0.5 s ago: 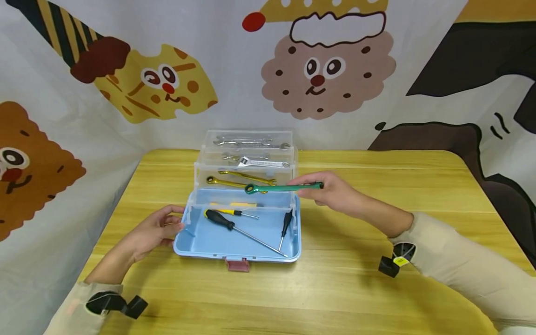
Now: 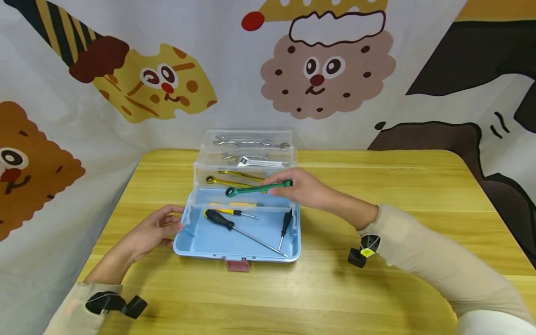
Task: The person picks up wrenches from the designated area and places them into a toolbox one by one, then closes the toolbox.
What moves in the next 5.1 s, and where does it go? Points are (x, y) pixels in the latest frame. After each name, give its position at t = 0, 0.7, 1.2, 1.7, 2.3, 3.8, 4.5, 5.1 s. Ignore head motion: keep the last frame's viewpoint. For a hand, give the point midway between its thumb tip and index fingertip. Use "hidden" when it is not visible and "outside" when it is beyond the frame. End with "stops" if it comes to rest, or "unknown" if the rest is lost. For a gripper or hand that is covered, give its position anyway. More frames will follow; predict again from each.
green ratchet wrench: (259, 188) (246, 189) (244, 191) (244, 195) (244, 200) stops
left hand: (187, 219) (187, 219) (187, 219) (187, 219) (187, 219) (204, 173) (202, 172) (190, 157)
right hand: (267, 189) (264, 186) (266, 193) (271, 201) (272, 200) (292, 168) (293, 167) (299, 155)

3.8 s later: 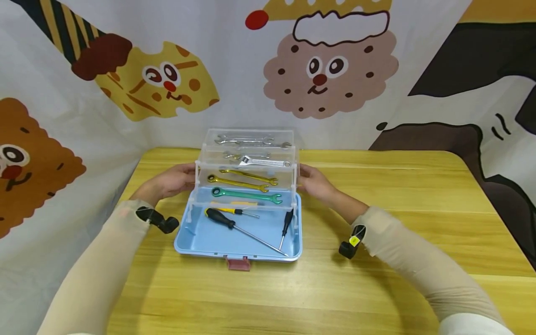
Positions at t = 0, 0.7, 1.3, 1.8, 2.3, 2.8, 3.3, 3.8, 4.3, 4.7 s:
left hand: (206, 172) (203, 171) (192, 156) (176, 147) (179, 179) (185, 210) (187, 221) (186, 215) stops
right hand: (294, 168) (294, 167) (301, 155) (302, 138) (294, 172) (288, 216) (287, 233) (287, 234) (267, 277) (252, 283)

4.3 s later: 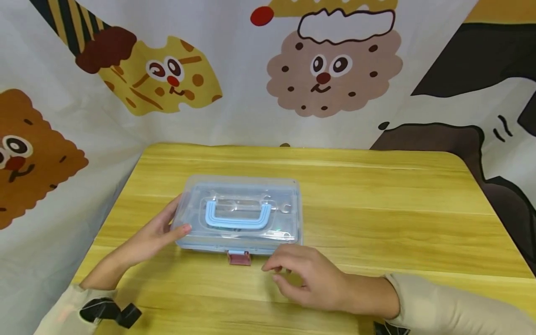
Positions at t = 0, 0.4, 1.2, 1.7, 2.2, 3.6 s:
right hand: (267, 273) (252, 279) (241, 273) (231, 261) (236, 265) unknown

